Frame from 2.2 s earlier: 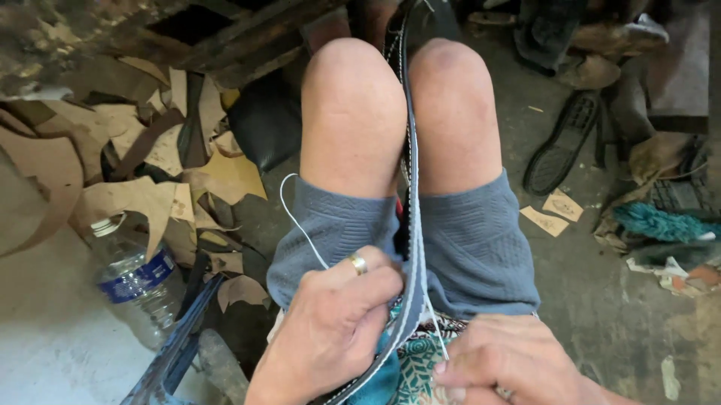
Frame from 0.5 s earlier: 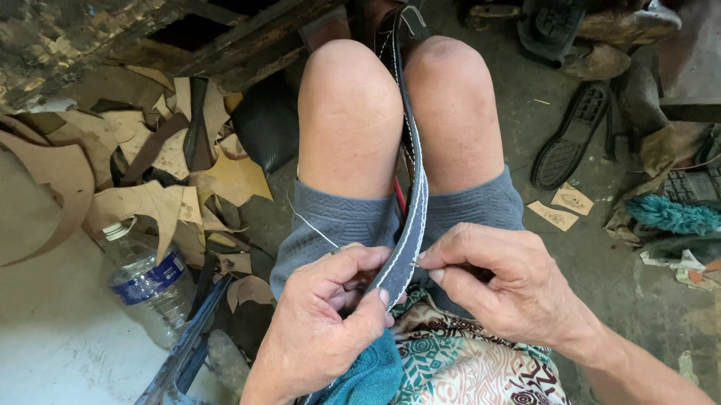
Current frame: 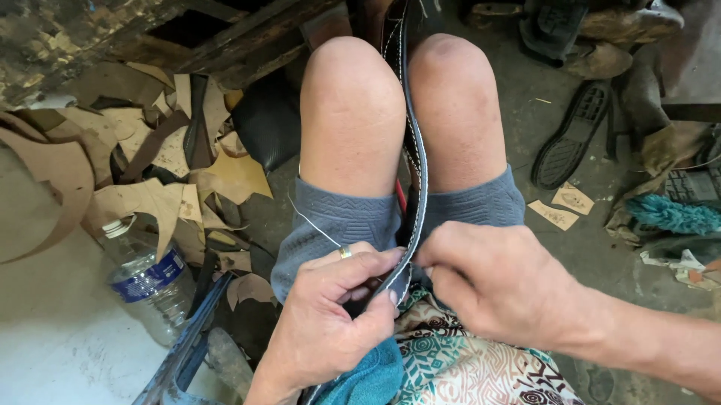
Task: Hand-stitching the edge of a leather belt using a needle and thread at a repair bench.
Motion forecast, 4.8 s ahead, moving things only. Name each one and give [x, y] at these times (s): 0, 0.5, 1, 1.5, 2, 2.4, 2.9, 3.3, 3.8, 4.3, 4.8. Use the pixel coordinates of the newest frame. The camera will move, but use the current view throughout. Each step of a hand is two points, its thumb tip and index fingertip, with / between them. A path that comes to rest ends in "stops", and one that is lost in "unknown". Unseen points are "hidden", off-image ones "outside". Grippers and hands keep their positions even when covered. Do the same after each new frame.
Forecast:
black leather belt with white stitching: [420, 218] [420, 217] [433, 216] [433, 210] [437, 211] [440, 213] [436, 214] [436, 217] [414, 235] [401, 236] [418, 224]
white sewing thread: [321, 232] [318, 231] [322, 237] [318, 236] [309, 245] [316, 247] [317, 243] [316, 242] [307, 252] [239, 288] [323, 238]
wooden-handled stitching awl: [475, 270] [477, 271] [479, 271] hidden hidden hidden [499, 267] [495, 276] [473, 280] [447, 285] [467, 277]
left hand: [391, 289]/[408, 263] [392, 290]/[407, 262] [400, 291]/[405, 242] [380, 309]/[386, 313] [407, 270]/[422, 257] [409, 282]/[422, 265] [407, 272]/[428, 257] [406, 270]/[428, 257] [371, 299]/[399, 292] [259, 371]/[283, 356] [381, 297]/[393, 263]
right hand: [440, 271]/[427, 267] [437, 274]/[423, 267] [446, 262]/[452, 269] [460, 274]/[456, 262] [459, 265]/[464, 269] [456, 260]/[459, 260] [485, 265]/[479, 241] [479, 274]/[481, 248] [432, 381]/[429, 371] [420, 289]/[409, 279] [432, 276]/[427, 269]

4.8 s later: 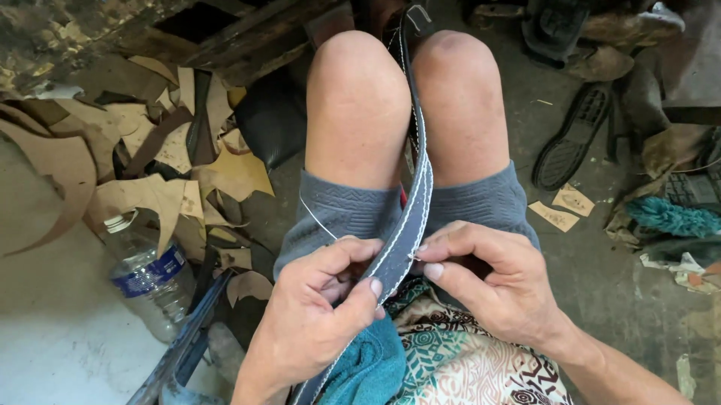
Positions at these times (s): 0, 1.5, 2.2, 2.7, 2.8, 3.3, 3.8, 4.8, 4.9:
black leather belt with white stitching: [417, 214] [423, 214] [429, 213] [430, 222] [428, 222] [437, 212] [436, 216] stops
white sewing thread: [322, 226] [326, 228] [327, 229] [335, 246] [333, 247] [323, 231] [331, 240] [323, 234] [323, 234]
wooden-handled stitching awl: [464, 266] [453, 262] [462, 269] [476, 274] [471, 273] hidden hidden [491, 271] [491, 275]
left hand: [379, 284]/[391, 252] [399, 282]/[410, 256] [413, 294]/[411, 247] [405, 312]/[394, 318] [402, 313]/[395, 316] [399, 266]/[416, 250] [402, 288]/[420, 262] [399, 266]/[408, 249] [399, 267]/[407, 248]
right hand: [430, 264]/[425, 258] [434, 262]/[431, 267] [440, 264]/[441, 262] [452, 274]/[452, 265] [451, 273]/[450, 268] [454, 268]/[457, 268] [451, 266]/[449, 258] [475, 272]/[476, 240] [471, 277]/[475, 245]

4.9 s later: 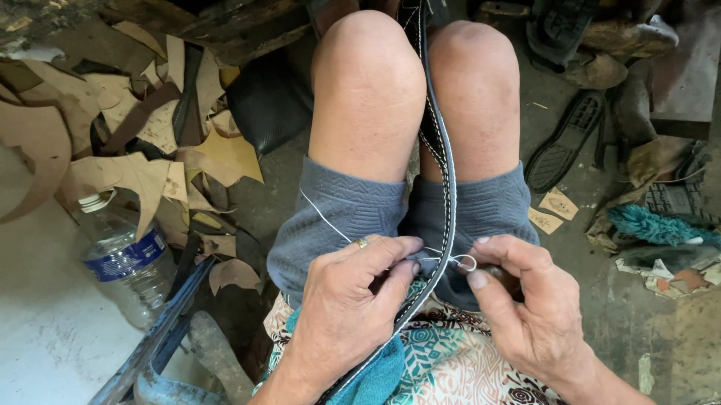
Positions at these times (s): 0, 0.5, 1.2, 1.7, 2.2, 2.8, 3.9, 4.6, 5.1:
black leather belt with white stitching: [448, 211] [439, 229] [423, 223] [430, 219] [434, 215] [440, 216] [443, 216] [448, 219] [449, 219]
white sewing thread: [331, 225] [336, 233] [309, 272] [358, 228] [349, 224] [362, 227] [359, 226] [328, 218] [336, 222]
wooden-handled stitching awl: [501, 276] [488, 278] [467, 282] [472, 280] [478, 276] [481, 277] [478, 269] [489, 273] [495, 274]
left hand: [412, 263]/[421, 244] [395, 288]/[429, 275] [278, 270]/[311, 271] [360, 298]/[367, 243] [388, 289]/[398, 255] [400, 291]/[419, 261] [414, 294]/[423, 256] [393, 303]/[398, 305] [414, 270]/[431, 258]
right hand: [480, 276]/[487, 245] [445, 374]/[443, 368] [435, 289]/[427, 276] [432, 277]/[432, 271] [438, 272]/[436, 266] [444, 269]/[438, 268] [441, 265]/[445, 275] [459, 275]/[458, 258] [456, 271]/[456, 271]

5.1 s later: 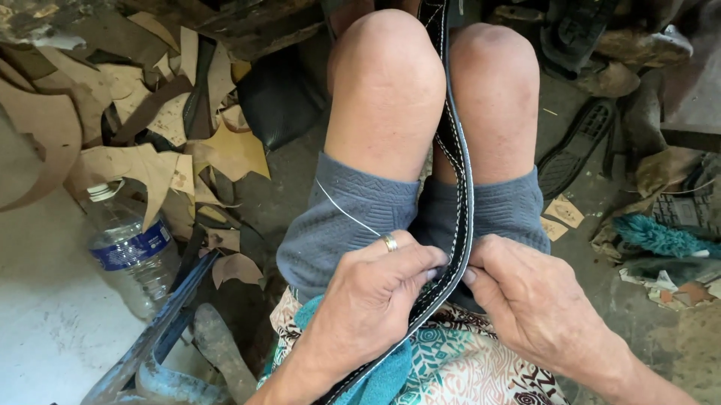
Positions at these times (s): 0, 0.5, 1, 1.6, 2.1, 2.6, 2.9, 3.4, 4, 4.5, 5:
black leather belt with white stitching: [464, 219] [465, 217] [462, 216] [464, 217] [463, 219] [437, 240] [430, 230] [446, 224] stops
white sewing thread: [351, 218] [355, 225] [348, 221] [345, 219] [346, 220] [324, 253] [289, 292] [349, 231] [353, 232] stops
wooden-handled stitching awl: [508, 276] [513, 277] [519, 278] [513, 280] [503, 288] [481, 289] [466, 290] [491, 289] [491, 290] [487, 287] [480, 285]
left hand: [428, 269]/[446, 258] [434, 282]/[450, 274] [431, 268]/[439, 254] [422, 264]/[432, 245] [419, 270]/[431, 256] [387, 330]/[384, 336] [263, 293]/[299, 283] [395, 292]/[407, 260] [401, 293]/[415, 264] [403, 292]/[421, 268] [417, 297]/[431, 271]
right hand: [468, 272]/[468, 272] [472, 269]/[472, 261] [501, 277]/[499, 242] [486, 281]/[494, 245] [477, 304]/[481, 277] [449, 349]/[440, 332] [431, 293]/[422, 277] [450, 287]/[446, 273] [448, 283]/[442, 275] [449, 283]/[439, 274] [451, 277]/[440, 276]

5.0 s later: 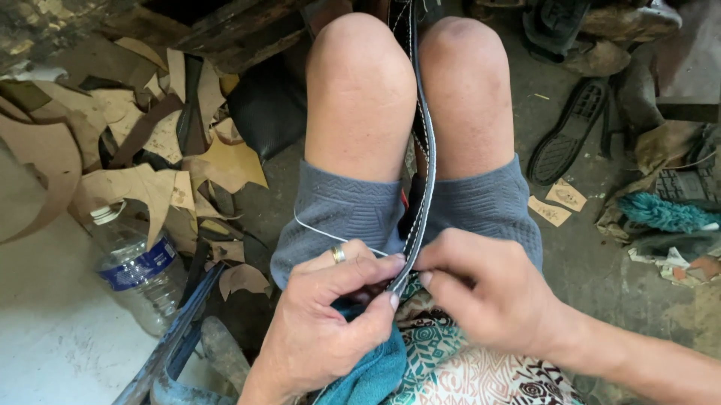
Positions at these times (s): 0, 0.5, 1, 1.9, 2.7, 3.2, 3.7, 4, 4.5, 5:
black leather belt with white stitching: [420, 219] [426, 217] [438, 224] [443, 216] [434, 218] [435, 217] [438, 217] [436, 217] [418, 237] [405, 233]
white sewing thread: [331, 236] [330, 235] [334, 245] [339, 235] [329, 233] [327, 232] [327, 231] [327, 231] [323, 245] [319, 245]
wooden-handled stitching awl: [462, 277] [456, 273] [490, 284] hidden [503, 281] [499, 280] [501, 285] [498, 291] [480, 296] [458, 303]
left hand: [396, 293]/[409, 266] [399, 293]/[410, 265] [404, 314]/[392, 320] [408, 287]/[429, 262] [399, 271]/[412, 256] [393, 266]/[403, 249] [393, 264]/[402, 246] [393, 263]/[401, 244] [381, 297]/[403, 282] unknown
right hand: [432, 271]/[422, 271] [428, 269]/[429, 274] [454, 285]/[465, 271] [459, 273]/[460, 274] [481, 272]/[475, 247] [475, 275]/[477, 248] [474, 281]/[484, 251] [470, 287]/[477, 254] [413, 381]/[421, 396] [423, 308]/[413, 294]

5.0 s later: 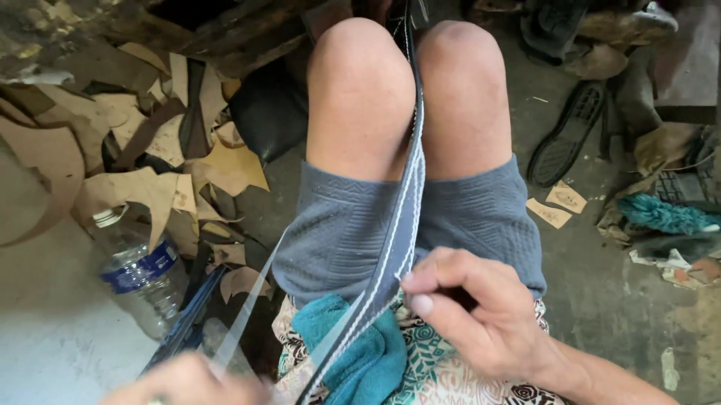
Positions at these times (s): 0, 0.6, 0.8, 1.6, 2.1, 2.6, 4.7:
black leather belt with white stitching: [403, 228] [421, 220] [422, 220] [425, 221] [420, 218] [416, 191] [408, 194]
white sewing thread: [319, 242] [314, 241] [315, 240] [319, 242] [320, 240] [310, 211] [359, 231]
wooden-handled stitching awl: [456, 297] [470, 298] [470, 293] [460, 290] [453, 258] [448, 227] [447, 255]
right hand: [422, 302]/[412, 289] [429, 287]/[428, 280] [426, 285]/[426, 278] [428, 278]/[419, 276] [423, 265]/[422, 267] [411, 227]/[418, 224] [304, 389]/[277, 387]

